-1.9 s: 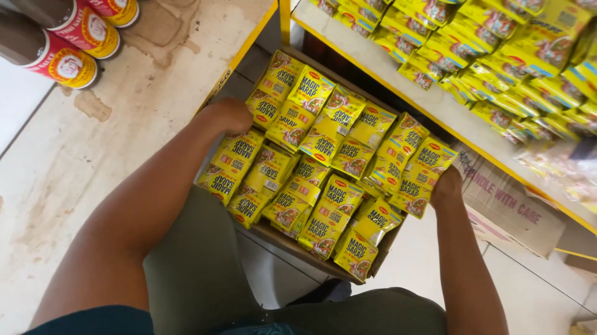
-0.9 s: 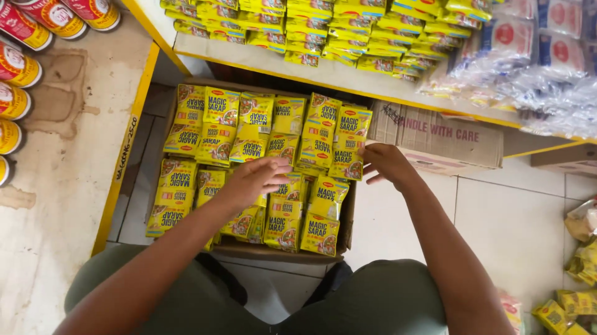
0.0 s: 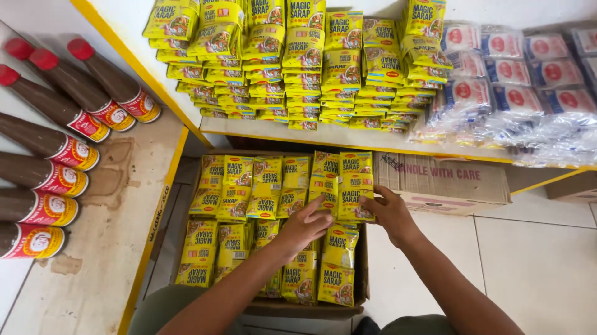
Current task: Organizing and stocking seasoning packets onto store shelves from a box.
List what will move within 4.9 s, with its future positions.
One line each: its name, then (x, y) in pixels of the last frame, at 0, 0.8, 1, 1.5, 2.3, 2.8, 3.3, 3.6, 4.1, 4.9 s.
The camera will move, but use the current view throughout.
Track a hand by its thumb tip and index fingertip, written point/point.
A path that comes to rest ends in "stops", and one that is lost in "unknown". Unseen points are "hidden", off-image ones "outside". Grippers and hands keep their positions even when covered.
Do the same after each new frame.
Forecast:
bundle of yellow Magic Sarap packets: (355, 186) (323, 192) (313, 186) (283, 107) (257, 8) (248, 10) (244, 9) (260, 25) stops
left hand: (328, 217)/(321, 199) (312, 216)/(298, 176) (301, 214)/(292, 173) (274, 171)/(269, 117) (257, 48)/(249, 39) (248, 58)/(248, 51) (249, 61)/(248, 56) (240, 63)/(242, 49) (285, 188)/(287, 182) (302, 197)/(303, 193)
right hand: (363, 199)/(362, 190) (347, 180)/(330, 173) (337, 173)/(322, 161) (316, 95)/(307, 84) outside/(284, 4) (282, 6)/outside (287, 1)/outside (302, 11)/outside (350, 155)/(342, 155) (325, 188)/(327, 194)

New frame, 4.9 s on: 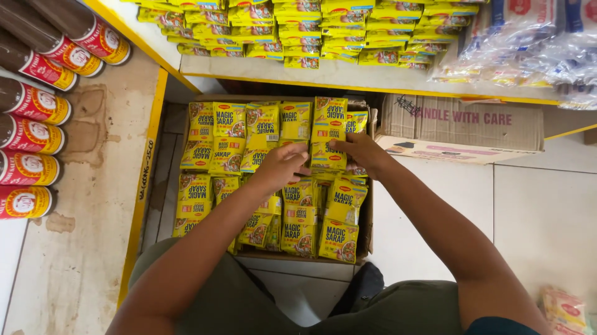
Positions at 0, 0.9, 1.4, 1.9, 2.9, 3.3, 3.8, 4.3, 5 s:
bundle of yellow Magic Sarap packets: (328, 133) (310, 183) (290, 184) hidden outside outside outside outside hidden
left hand: (305, 156)/(307, 149) (274, 130)/(282, 130) (265, 133)/(274, 112) (286, 164)/(291, 116) outside outside outside outside (305, 74)/(294, 35)
right hand: (332, 143)/(334, 149) (352, 148)/(327, 128) (367, 122)/(348, 95) (374, 97)/(359, 78) outside outside outside outside (390, 51)/(377, 29)

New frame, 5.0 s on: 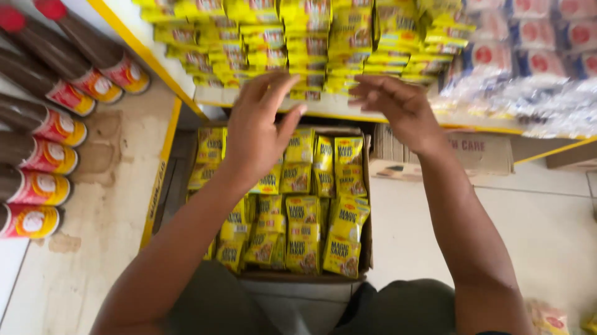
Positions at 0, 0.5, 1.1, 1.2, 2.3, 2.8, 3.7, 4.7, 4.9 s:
bundle of yellow Magic Sarap packets: (345, 235) (345, 235) (344, 230) (344, 230) (377, 92) outside outside hidden hidden
left hand: (304, 109)/(295, 79) (330, 250)/(329, 241) (341, 254)/(328, 231) (341, 255)/(327, 230) (347, 151)/(334, 119) (377, 86)/(351, 39) (357, 118)/(354, 71) (285, 189)/(284, 185) (286, 197)/(283, 190)
right hand: (373, 93)/(362, 76) (348, 212)/(338, 194) (355, 229)/(348, 202) (355, 228)/(348, 204) (382, 87)/(390, 59) outside outside (317, 185)/(311, 182) (313, 197)/(312, 192)

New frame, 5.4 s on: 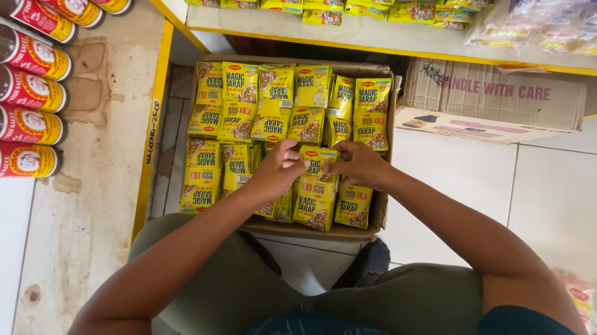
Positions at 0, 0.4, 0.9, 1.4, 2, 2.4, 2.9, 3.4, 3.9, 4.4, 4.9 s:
bundle of yellow Magic Sarap packets: (316, 187) (332, 162) (338, 140) (424, 71) outside outside outside outside stops
left hand: (306, 163)/(297, 145) (324, 194)/(322, 175) (334, 175)/(330, 148) (381, 142)/(375, 89) outside outside outside outside (379, 6)/(384, 14) (268, 137)/(283, 141) (279, 150)/(288, 153)
right hand: (325, 169)/(328, 155) (351, 134)/(341, 130) (350, 157)/(346, 131) (437, 102)/(443, 61) outside outside outside outside (481, 6)/outside (356, 148)/(345, 136) (342, 158)/(332, 148)

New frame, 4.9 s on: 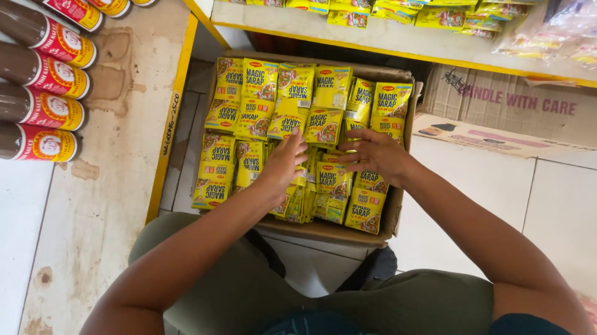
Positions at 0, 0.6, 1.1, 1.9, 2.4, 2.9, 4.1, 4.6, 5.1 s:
bundle of yellow Magic Sarap packets: (292, 191) (292, 191) (289, 178) (297, 179) (168, 110) outside outside outside hidden
left hand: (295, 133)/(301, 138) (293, 131)/(299, 136) (281, 139)/(303, 151) (290, 152)/(284, 132) (224, 155)/(212, 73) outside outside outside outside
right hand: (355, 146)/(345, 136) (340, 149)/(340, 152) (314, 181)/(309, 174) (318, 177)/(316, 163) (286, 92)/(283, 73) outside outside outside outside

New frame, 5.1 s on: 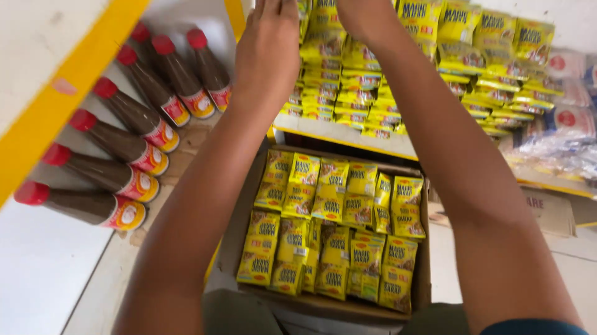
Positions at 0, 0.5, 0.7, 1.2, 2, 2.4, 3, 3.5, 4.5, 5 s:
bundle of yellow Magic Sarap packets: (291, 255) (291, 255) (291, 255) (310, 248) (334, 262) (347, 259) (348, 164) (355, 15) outside (363, 17)
left hand: (286, 36)/(289, 1) (295, 245)/(287, 247) (297, 256)/(286, 259) (288, 243)/(289, 249) (306, 234)/(306, 231) (304, 235)/(306, 221) (291, 182)/(287, 169) (344, 38)/(333, 40) (351, 70)/(349, 35) (346, 77)/(348, 44)
right hand: (346, 14)/(346, 26) (341, 239)/(330, 236) (327, 263)/(319, 261) (310, 266)/(312, 272) (329, 272)/(317, 267) (334, 248)/(326, 239) (381, 159)/(374, 136) outside outside unknown

